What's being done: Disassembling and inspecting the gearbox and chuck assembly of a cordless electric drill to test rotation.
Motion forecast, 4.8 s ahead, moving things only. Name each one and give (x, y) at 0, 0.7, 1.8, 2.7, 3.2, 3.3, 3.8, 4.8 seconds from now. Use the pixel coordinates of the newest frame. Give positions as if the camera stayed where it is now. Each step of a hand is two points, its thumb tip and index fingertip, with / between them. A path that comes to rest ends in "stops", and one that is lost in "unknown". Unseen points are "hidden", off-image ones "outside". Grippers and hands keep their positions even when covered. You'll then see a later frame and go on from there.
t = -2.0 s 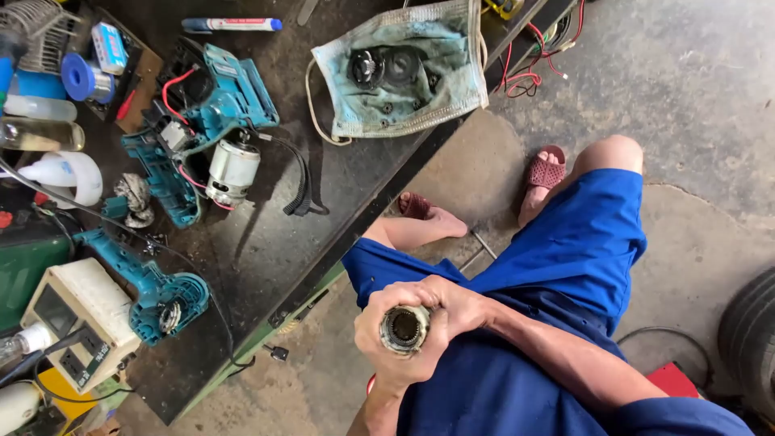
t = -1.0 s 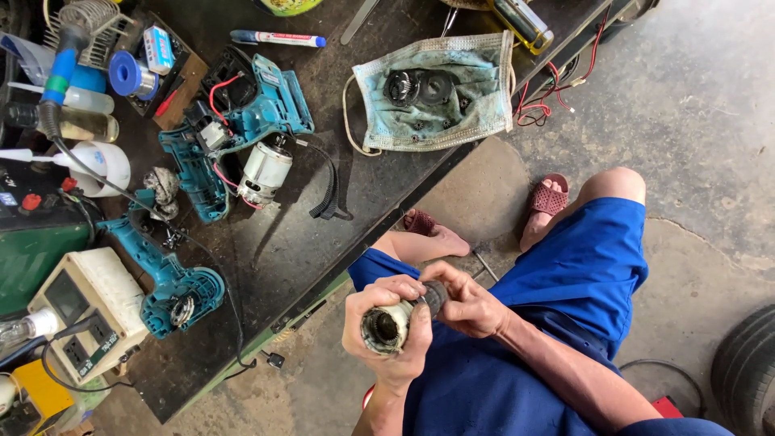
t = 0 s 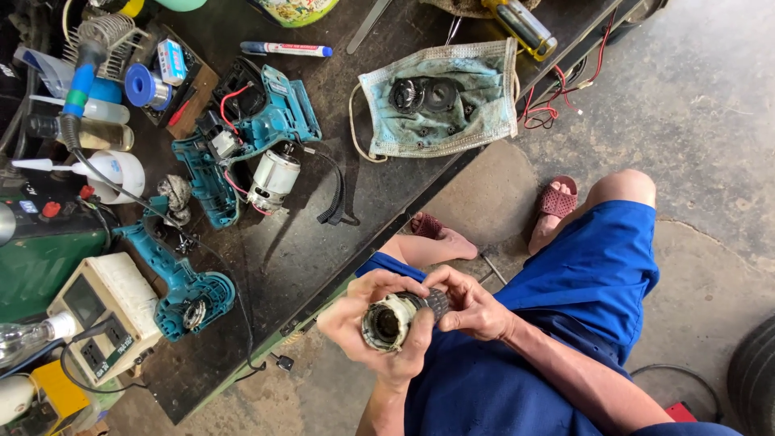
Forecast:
drill gearbox and black chuck assembly: (403, 317) (408, 316) (383, 319) (385, 320) (400, 330) (399, 329) (398, 329) (419, 333)
left hand: (421, 303)/(369, 306) (417, 317)/(390, 330) (358, 305)/(340, 325) (368, 301)/(349, 317) (407, 318)/(379, 336) (402, 320)/(376, 337) (402, 316)/(370, 320) (455, 330)/(443, 316)
right hand: (441, 326)/(426, 293) (439, 324)/(413, 305) (424, 301)/(416, 316) (409, 349)/(414, 331) (406, 338)/(414, 327) (400, 337)/(416, 317) (397, 338)/(415, 322) (417, 334)/(431, 322)

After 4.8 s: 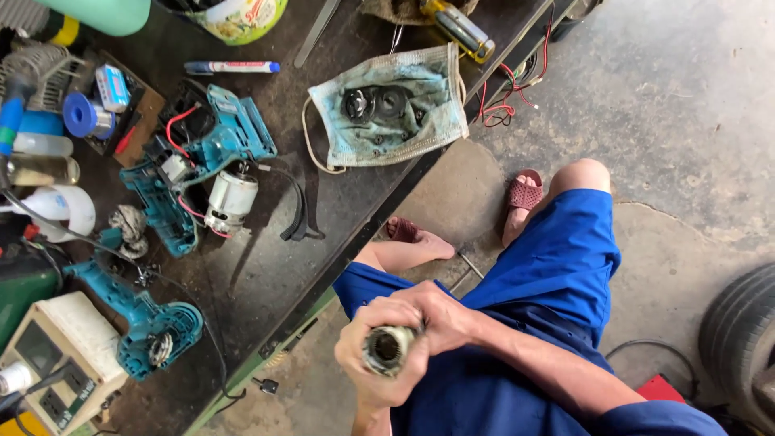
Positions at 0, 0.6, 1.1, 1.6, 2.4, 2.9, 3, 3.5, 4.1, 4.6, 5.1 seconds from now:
drill gearbox and black chuck assembly: (391, 344) (411, 356) (401, 348) (396, 352) (380, 354) (367, 352) (362, 348) (354, 350) (375, 363) (384, 389) (347, 344)
left hand: (424, 338)/(410, 325) (434, 344)/(427, 335) (427, 341)/(409, 338) (420, 345)/(404, 345) (399, 356)/(383, 352) (376, 358)/(364, 349) (362, 364)/(348, 350) (343, 354)/(335, 336) (393, 361)/(385, 357) (412, 411)/(402, 398) (340, 337)/(338, 324)
right hand: (392, 344)/(405, 331) (405, 345)/(430, 323) (431, 307)/(401, 303) (426, 307)/(390, 310) (422, 307)/(387, 308) (419, 315)/(385, 310) (404, 301)/(409, 335) (377, 355)/(387, 328) (405, 379)/(401, 358) (429, 419)/(430, 395) (373, 363)/(375, 330)

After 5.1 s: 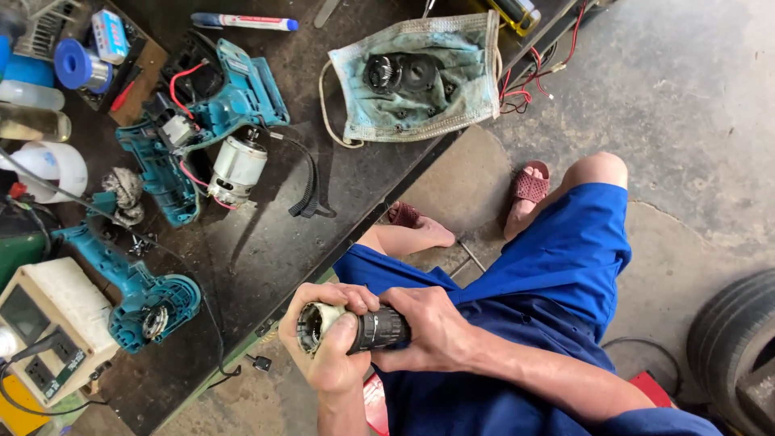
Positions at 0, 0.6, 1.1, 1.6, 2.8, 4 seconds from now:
drill gearbox and black chuck assembly: (354, 329) (358, 335) (369, 337) (399, 337) (414, 332) (419, 335)
left hand: (350, 322)/(347, 308) (357, 330)/(356, 312) (358, 332)/(355, 316) (378, 329)/(366, 309) (373, 311)/(372, 291) (350, 315)/(371, 299)
right hand: (377, 349)/(382, 316) (376, 355)/(402, 333) (393, 355)/(391, 318) (470, 397)/(425, 311) (528, 423)/(432, 315) (502, 401)/(440, 319)

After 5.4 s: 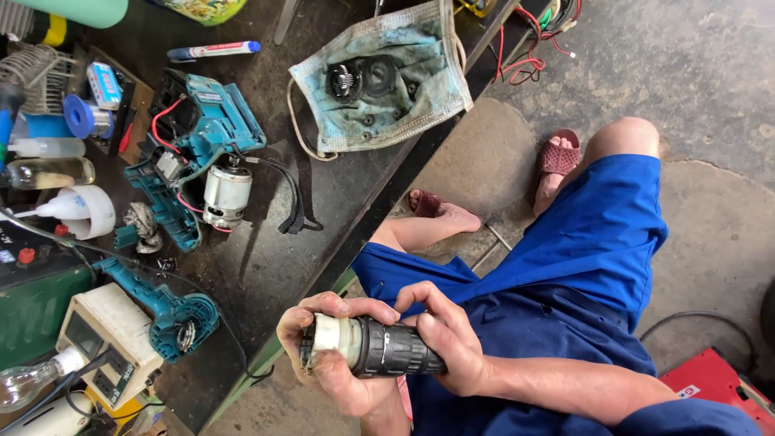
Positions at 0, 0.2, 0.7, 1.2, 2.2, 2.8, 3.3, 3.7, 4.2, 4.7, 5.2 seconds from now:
drill gearbox and black chuck assembly: (372, 346) (372, 342) (378, 338) (401, 335) (417, 346) (412, 359) (387, 344) (404, 365) (416, 330) (389, 332) (388, 329)
left hand: (328, 350)/(321, 314) (330, 335)/(324, 303) (349, 343)/(326, 320) (413, 344)/(380, 313) (435, 339)/(423, 334) (441, 348)/(425, 344) (393, 344)/(385, 334) (423, 374)/(419, 350) (443, 331)/(422, 298) (423, 332)/(390, 308) (392, 314)/(393, 306)
right hand: (419, 317)/(401, 315) (432, 352)/(411, 322) (409, 290)/(387, 308) (413, 279)/(425, 295) (419, 294)/(438, 298) (411, 270)/(414, 297) (419, 359)/(416, 344) (439, 366)/(441, 340) (419, 351)/(406, 326) (407, 341)/(398, 311) (393, 329)/(406, 324)

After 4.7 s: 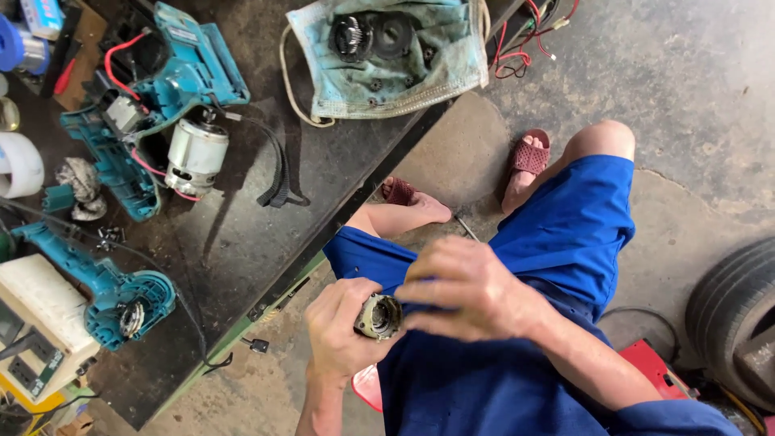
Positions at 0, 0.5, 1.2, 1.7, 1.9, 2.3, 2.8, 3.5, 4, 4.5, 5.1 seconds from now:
drill gearbox and black chuck assembly: (378, 317) (377, 314) (373, 315) (377, 311) (384, 299) (411, 309) (410, 307) (403, 313) (400, 317) stops
left hand: (415, 318)/(380, 292) (379, 299)/(381, 290) (365, 299)/(374, 290) (366, 300)/(377, 289) (385, 289)/(386, 278) (422, 301)/(435, 267) (420, 301)/(440, 268) (415, 305)/(437, 272) (411, 311)/(439, 278) (403, 312)/(438, 289) (401, 311)/(439, 285)
right hand: (404, 327)/(395, 295) (386, 314)/(397, 309) (379, 313)/(389, 306) (388, 320)/(387, 307) (403, 292)/(403, 295) (444, 264)/(439, 264) (441, 273)/(446, 280) (441, 278)/(446, 291) (439, 292)/(445, 293) (443, 303)/(438, 300) (437, 293)/(441, 295)

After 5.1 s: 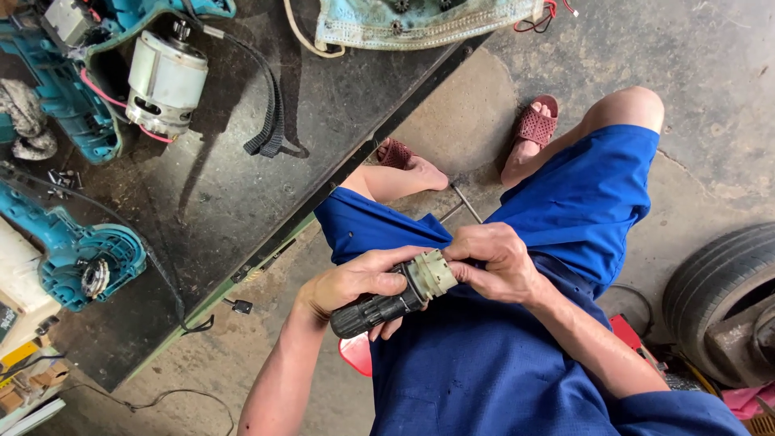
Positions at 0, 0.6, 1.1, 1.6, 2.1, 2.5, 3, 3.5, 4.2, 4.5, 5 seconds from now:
drill gearbox and black chuck assembly: (397, 294) (391, 299) (393, 299) (398, 296) (391, 307) (393, 300) (406, 294) (411, 296) (414, 291) (418, 289) (429, 298)
left hand: (401, 284)/(442, 257) (401, 298)/(424, 264) (402, 291)/(424, 270) (410, 295)/(425, 269) (399, 302)/(422, 279) (407, 306)/(424, 268) (424, 323)/(419, 254) (418, 323)/(412, 271) (431, 319)/(422, 266) (437, 320)/(416, 264) (440, 309)/(446, 270)
right hand: (441, 266)/(444, 267) (437, 277)/(433, 273) (443, 278)/(440, 268) (444, 263)/(458, 280) (436, 290)/(437, 285) (430, 266)/(447, 279) (430, 266)/(429, 268) (456, 288)/(441, 277) (436, 248)/(444, 264) (433, 274)/(409, 239) (467, 274)/(417, 245)

